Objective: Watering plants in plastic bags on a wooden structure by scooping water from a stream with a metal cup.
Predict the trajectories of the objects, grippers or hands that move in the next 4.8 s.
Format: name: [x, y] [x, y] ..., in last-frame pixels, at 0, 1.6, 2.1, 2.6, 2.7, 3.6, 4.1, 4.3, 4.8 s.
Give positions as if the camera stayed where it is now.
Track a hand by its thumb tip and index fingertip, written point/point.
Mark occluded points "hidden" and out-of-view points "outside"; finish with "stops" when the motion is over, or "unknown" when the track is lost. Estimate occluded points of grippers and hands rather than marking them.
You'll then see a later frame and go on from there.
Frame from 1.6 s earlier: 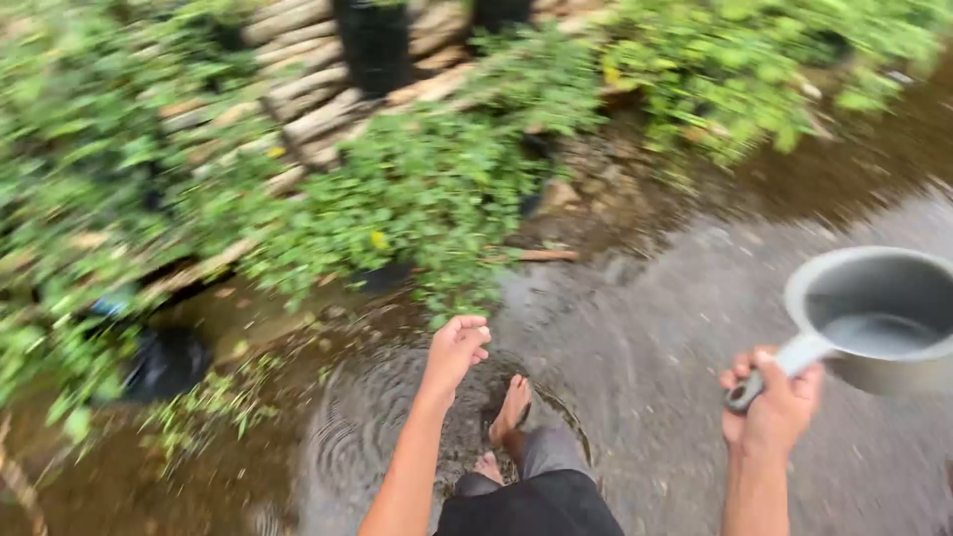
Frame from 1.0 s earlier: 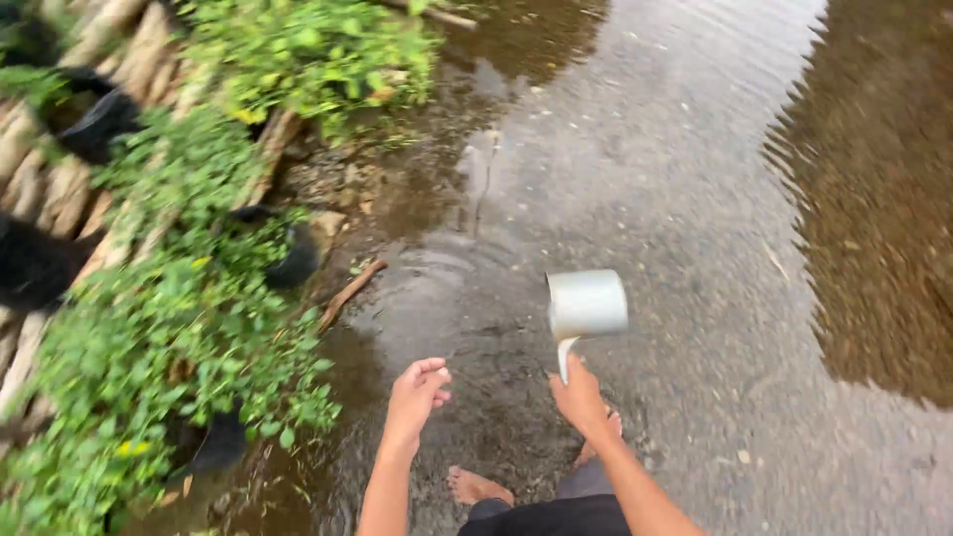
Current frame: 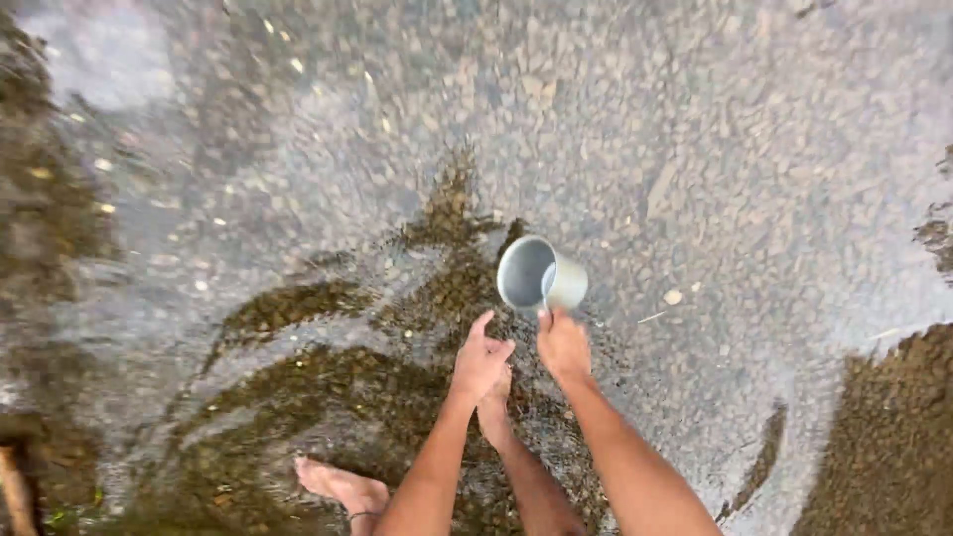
gray dipper cup with handle: [541, 277] hidden outside outside outside hidden hidden hidden hidden
left hand: [514, 341]/[493, 313] [219, 534]/[182, 524] outside outside outside unknown

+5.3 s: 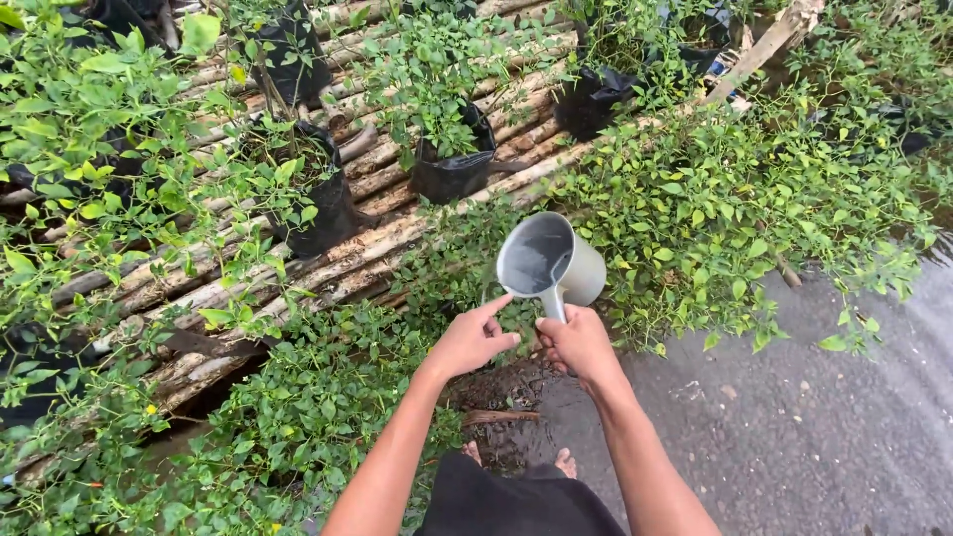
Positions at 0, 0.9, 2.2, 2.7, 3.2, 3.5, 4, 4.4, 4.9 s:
gray dipper cup with handle: [549, 262] [558, 241] [586, 261] [592, 247] [576, 228] [566, 223] [552, 226] [551, 234] [564, 240]
left hand: [516, 340]/[509, 296] [526, 322]/[514, 277] [552, 339]/[536, 297] [559, 331]/[542, 286] [548, 312]/[529, 268] [538, 310]/[519, 266] [528, 314]/[509, 271] [526, 321]/[508, 279] [534, 326]/[519, 282]
right hand: [541, 326]/[539, 328] [550, 302]/[551, 310] [571, 324]/[571, 338] [574, 310]/[574, 325] [562, 293]/[564, 309] [552, 289]/[551, 301] [539, 298]/[543, 311] [542, 306]/[541, 320] [548, 312]/[549, 324]

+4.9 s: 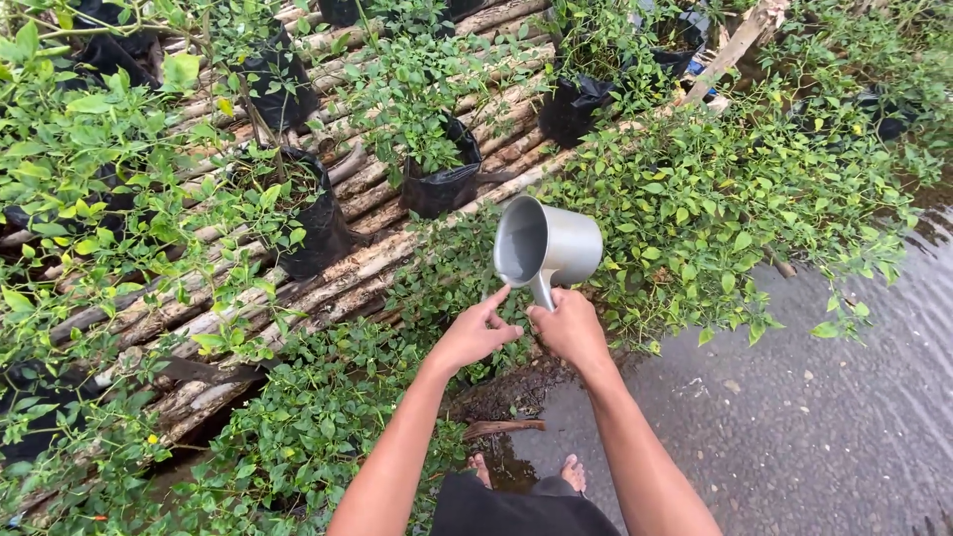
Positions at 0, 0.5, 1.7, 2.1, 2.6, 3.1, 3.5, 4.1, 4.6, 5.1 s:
gray dipper cup with handle: [546, 246] [563, 245] [549, 220] [543, 222] [542, 232] [537, 228] [528, 229] [513, 233] [510, 240] [519, 246]
left hand: [521, 332]/[506, 290] [534, 332]/[520, 290] [521, 310]/[508, 267] [515, 313]/[503, 272] [513, 319]/[501, 279] [507, 317]/[495, 276] [502, 322]/[487, 279] [493, 326]/[478, 286] [489, 331]/[476, 292] [495, 334]/[484, 298]
right hand: [536, 317]/[538, 330] [550, 317]/[552, 329] [534, 294]/[536, 303] [529, 301]/[531, 301] [526, 306]/[527, 319] [517, 304]/[522, 316] [514, 306]/[516, 316] [503, 312]/[510, 324] [500, 319]/[510, 329] [507, 327]/[517, 335]

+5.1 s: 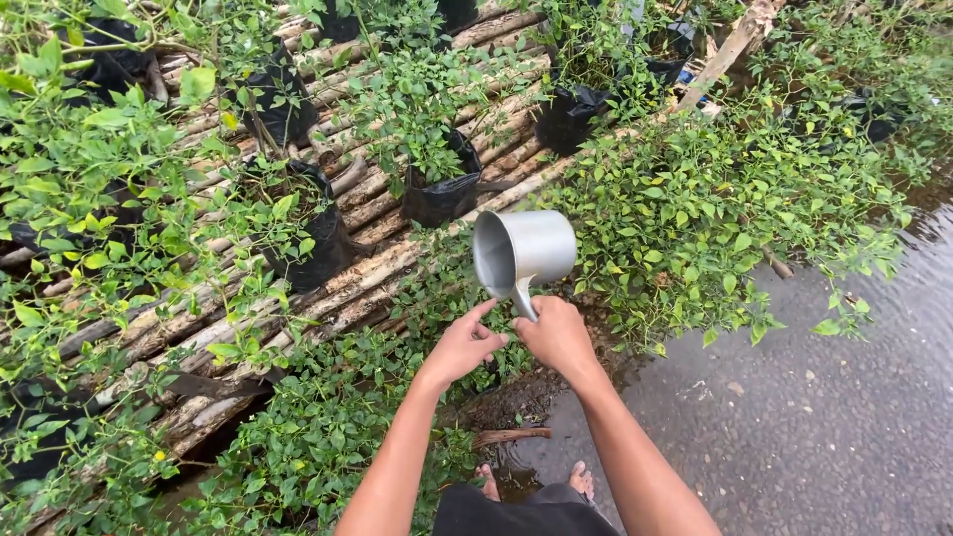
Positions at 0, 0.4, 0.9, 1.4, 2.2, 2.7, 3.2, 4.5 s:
gray dipper cup with handle: [524, 252] [529, 251] [526, 241] [527, 228] [524, 235] [522, 243] [517, 248] [490, 357]
left hand: [504, 339]/[491, 304] [511, 338]/[497, 303] [509, 328]/[497, 294] [511, 318]/[496, 285] [511, 327]/[498, 291] [510, 333]/[495, 299] [508, 339]/[494, 304] [493, 425]/[477, 394]
right hand: [514, 332]/[525, 339] [520, 329]/[528, 338] [520, 321]/[526, 328] [519, 314]/[527, 321] [520, 323]/[534, 331] [518, 327]/[531, 335] [517, 333]/[528, 341] [499, 412]/[511, 422]

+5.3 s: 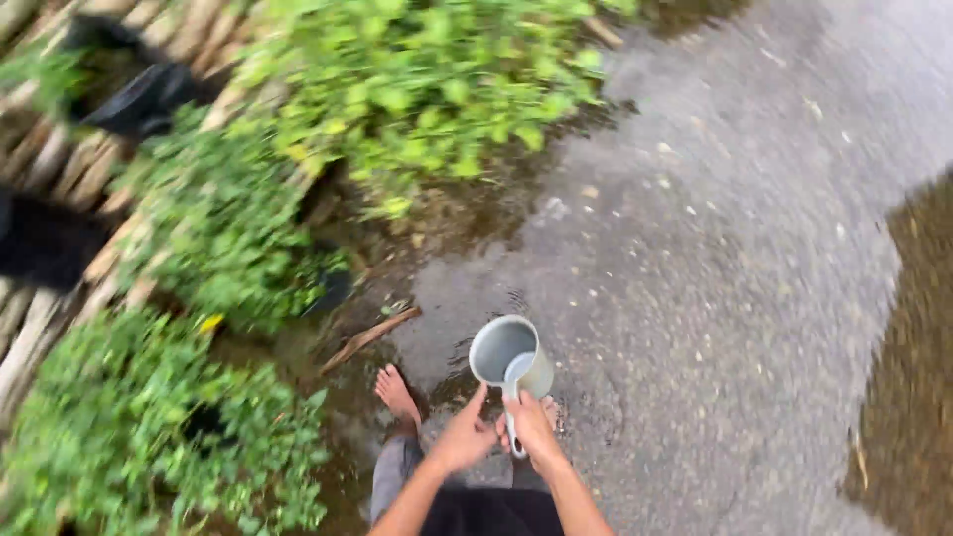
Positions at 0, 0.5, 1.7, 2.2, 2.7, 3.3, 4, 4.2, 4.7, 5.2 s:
gray dipper cup with handle: [511, 356] [585, 376] [593, 325] [523, 366] [457, 311] [181, 216] [49, 212] [53, 207] [44, 200] [40, 201]
left hand: [494, 435]/[489, 390] [547, 431]/[554, 429] [540, 365]/[532, 362] [503, 395]/[491, 357] [469, 384]/[440, 340] [169, 334]/[135, 273] [102, 325]/[101, 271] [113, 316]/[110, 266] [103, 307]/[97, 257] [90, 309]/[86, 262]
right hand: [506, 399]/[508, 412] [579, 392]/[573, 407] [585, 350]/[587, 366] [528, 411]/[544, 392] [470, 376]/[481, 385] [234, 300]/[247, 301] [115, 297]/[116, 305] [116, 291]/[119, 297] [108, 284]/[111, 292] [103, 286]/[110, 296]

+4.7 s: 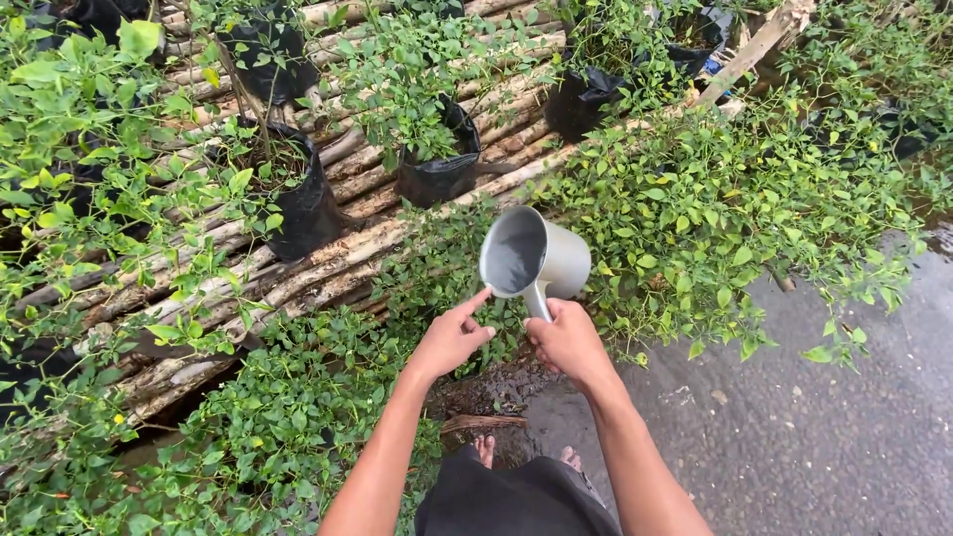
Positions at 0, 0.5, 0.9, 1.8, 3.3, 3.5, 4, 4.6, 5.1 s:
gray dipper cup with handle: [533, 256] [524, 254] [521, 240] [519, 249] [559, 218] [550, 205] [520, 194] [523, 194] [539, 214]
left hand: [490, 334]/[487, 290] [483, 331]/[478, 290] [480, 323]/[474, 281] [477, 329]/[472, 289] [509, 306]/[509, 261] [505, 297]/[501, 251] [483, 290]/[474, 243] [488, 293]/[478, 243] [502, 310]/[494, 260]
right hand: [532, 329]/[531, 336] [523, 327]/[522, 336] [519, 318]/[520, 330] [519, 321]/[519, 332] [549, 297]/[547, 297] [541, 283]/[540, 279] [513, 275]/[514, 273] [510, 280]/[517, 286] [533, 296]/[533, 293]

